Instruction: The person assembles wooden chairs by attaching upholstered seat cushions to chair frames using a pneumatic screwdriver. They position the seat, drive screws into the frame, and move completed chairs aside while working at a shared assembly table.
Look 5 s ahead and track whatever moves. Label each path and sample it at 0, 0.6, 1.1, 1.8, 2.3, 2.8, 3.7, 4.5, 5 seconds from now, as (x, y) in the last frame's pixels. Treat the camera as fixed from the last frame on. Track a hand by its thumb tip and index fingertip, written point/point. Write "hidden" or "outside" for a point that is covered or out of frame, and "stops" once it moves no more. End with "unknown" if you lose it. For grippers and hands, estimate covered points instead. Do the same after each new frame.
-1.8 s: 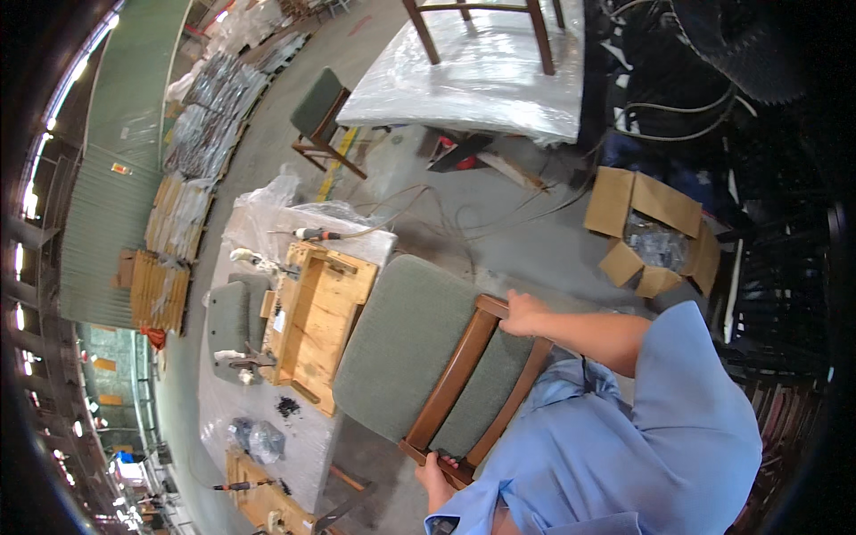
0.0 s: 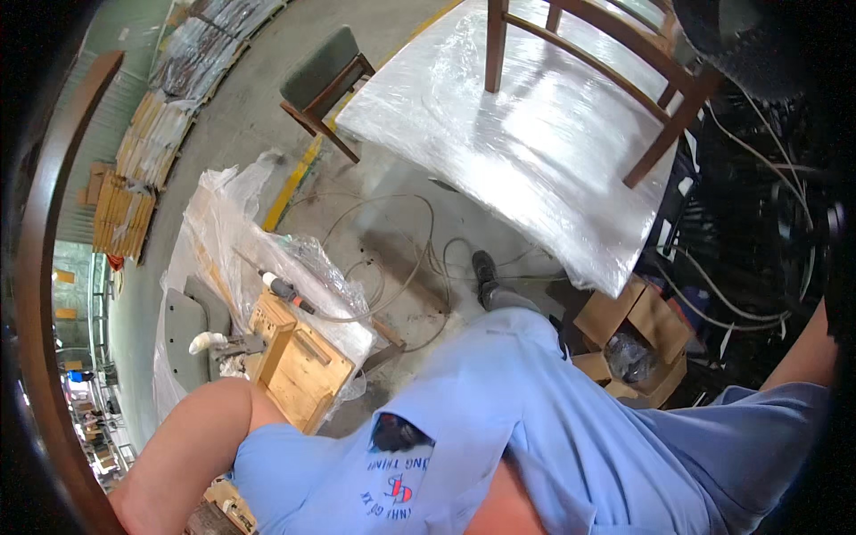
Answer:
wooden chair with green backrest: hidden (130, 30) hidden outside outside outside outside stops

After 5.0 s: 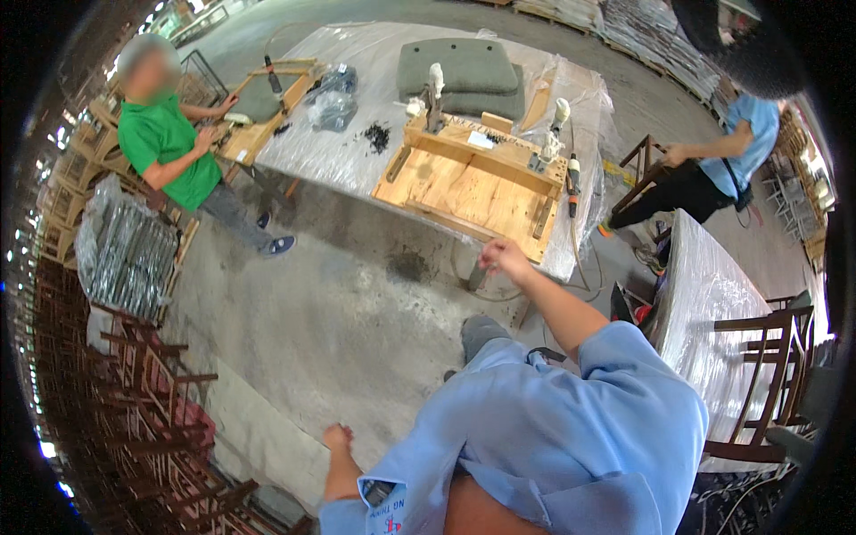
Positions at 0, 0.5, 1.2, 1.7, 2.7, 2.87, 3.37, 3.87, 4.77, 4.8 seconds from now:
green upholstered backrest cushion: (457, 67) (457, 67) (463, 58) (388, 12) (386, 237) (398, 233) (456, 207) (472, 195) stops
left hand: (336, 423)/(341, 424) (378, 379)/(380, 382) (347, 246)/(348, 251) (283, 170)/(291, 170) (330, 278)/(348, 309) (342, 268)/(361, 295) (382, 243)/(405, 260) (371, 189)/(378, 199) (383, 186)/(383, 196) (384, 186)/(384, 196)
right hand: (486, 252)/(484, 254) (491, 88)/(488, 95) (474, 52)/(477, 60) (448, 2)/(445, 11) (419, 181)/(451, 183) (433, 181)/(462, 182) (506, 248)/(517, 235) (519, 248)/(534, 237) (508, 216)/(515, 211) (499, 206)/(506, 203)

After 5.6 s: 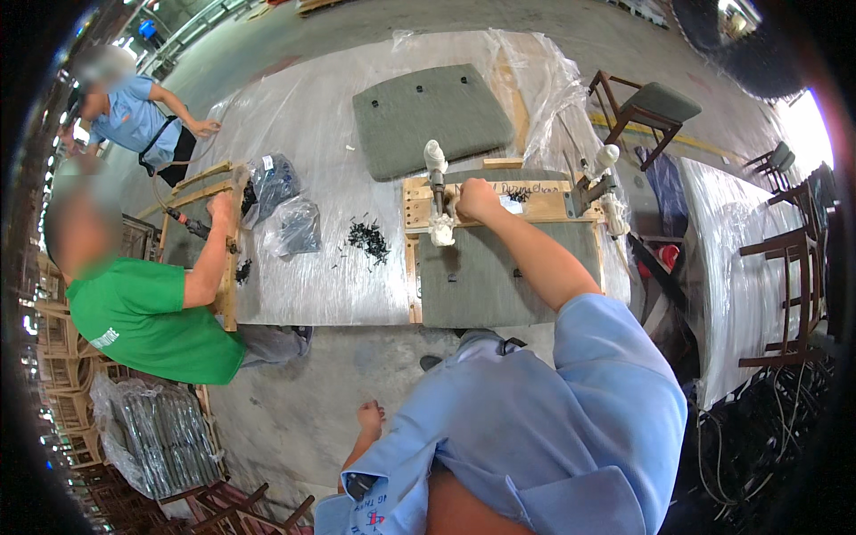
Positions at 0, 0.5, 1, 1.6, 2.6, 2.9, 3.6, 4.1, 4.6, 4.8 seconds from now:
left hand: (374, 398)/(377, 403) (419, 360)/(420, 362) (406, 384)/(408, 385) (411, 374)/(414, 376) (425, 355)/(424, 359) (426, 372)/(424, 376) (425, 359)/(423, 363) stops
right hand: (465, 202)/(465, 200) (466, 207)/(467, 208) (488, 200)/(493, 200) (456, 243)/(461, 244) (731, 118)/(715, 131) (727, 102)/(711, 121) (723, 123)/(712, 130) (711, 93)/(712, 137) (704, 79)/(698, 116) (729, 80)/(713, 110)

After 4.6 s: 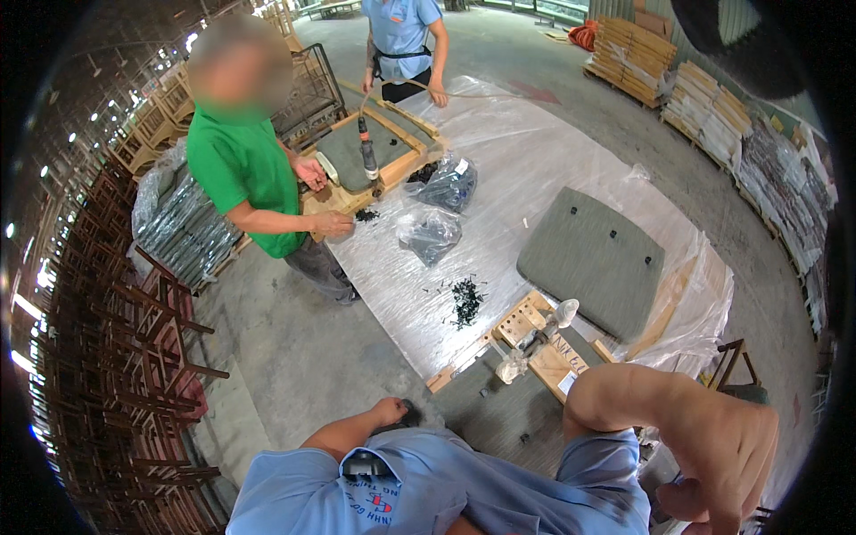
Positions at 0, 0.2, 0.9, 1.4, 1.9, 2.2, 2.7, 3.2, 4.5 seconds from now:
left hand: (407, 411)/(402, 412) (406, 410)/(402, 411) (407, 410)/(401, 412) (403, 408)/(398, 409) (401, 409)/(396, 410) (402, 411)/(398, 411) (400, 411)/(396, 410) (400, 409)/(396, 408) (384, 448)/(385, 454)
right hand: (718, 523)/(697, 525) outside/(707, 532) (735, 520)/(721, 525) (709, 528)/(694, 530) (705, 528)/(695, 524) (682, 532)/outside outside outside (298, 495)/(309, 496)

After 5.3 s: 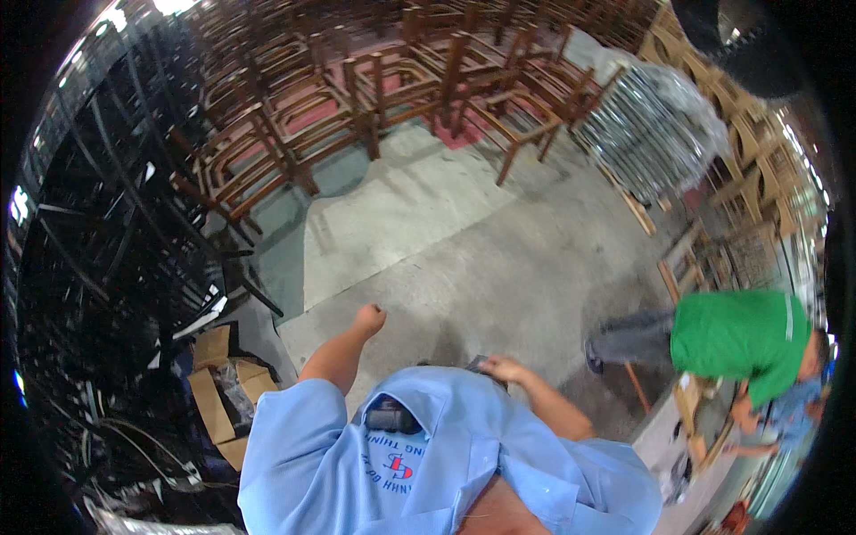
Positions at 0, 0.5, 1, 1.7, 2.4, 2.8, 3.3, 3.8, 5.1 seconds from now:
bare brown wooden chair frame: (506, 118) (506, 118) (506, 118) (504, 103) (525, 113) (532, 114) (512, 197) (420, 315) (422, 494)
left hand: (383, 313)/(380, 316) (349, 295)/(346, 298) (383, 170)/(381, 172) (379, 133)/(377, 138) (422, 96)/(419, 101) (449, 106)/(454, 105) (523, 146)/(532, 146) (492, 263)/(503, 275) (456, 457)/(466, 453)
right hand: (479, 367)/(486, 367) (418, 252)/(425, 254) (481, 173)/(483, 179) (470, 88)/(474, 95) (504, 108)/(505, 111) (521, 114)/(520, 117) (461, 152)/(460, 163) (354, 289)/(352, 307) (328, 486)/(323, 481)

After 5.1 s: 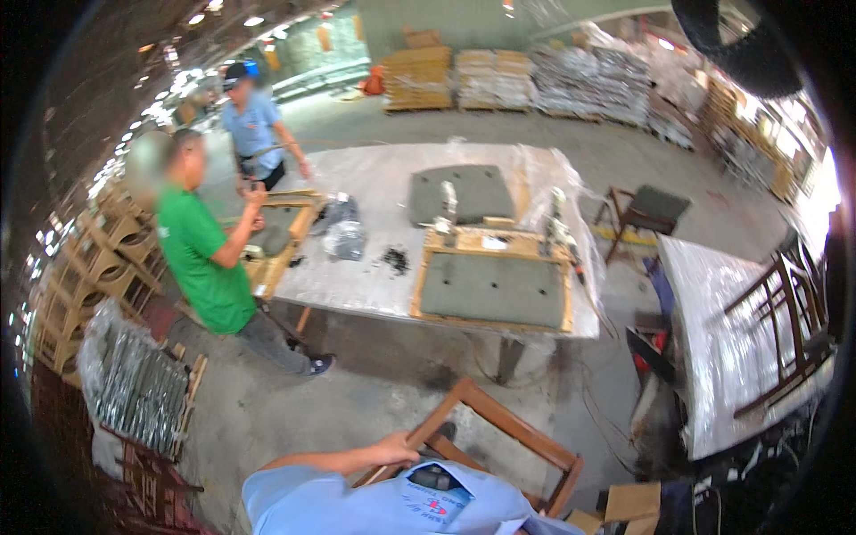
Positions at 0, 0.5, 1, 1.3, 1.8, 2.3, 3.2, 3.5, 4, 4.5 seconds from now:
bare brown wooden chair frame: (481, 441) (495, 344) (486, 318) (485, 318) (484, 318) (483, 327) (473, 339) (473, 346) (474, 346) (487, 344)
left hand: (420, 458)/(417, 446) (412, 328)/(412, 348) (406, 302)/(404, 328) (407, 302)/(404, 330) (411, 301)/(406, 331) (414, 306)/(407, 332) (437, 309)/(427, 327) (436, 314)/(424, 329) (434, 298)/(430, 313) (434, 293)/(433, 307)
right hand: (551, 494)/(556, 494) (581, 361)/(574, 373) (563, 316)/(556, 332) (564, 322)/(557, 339) (566, 319)/(561, 337) (561, 324)/(565, 342) (556, 321)/(557, 330) (561, 330)/(563, 333) (553, 322)/(554, 327) (555, 311)/(560, 322)

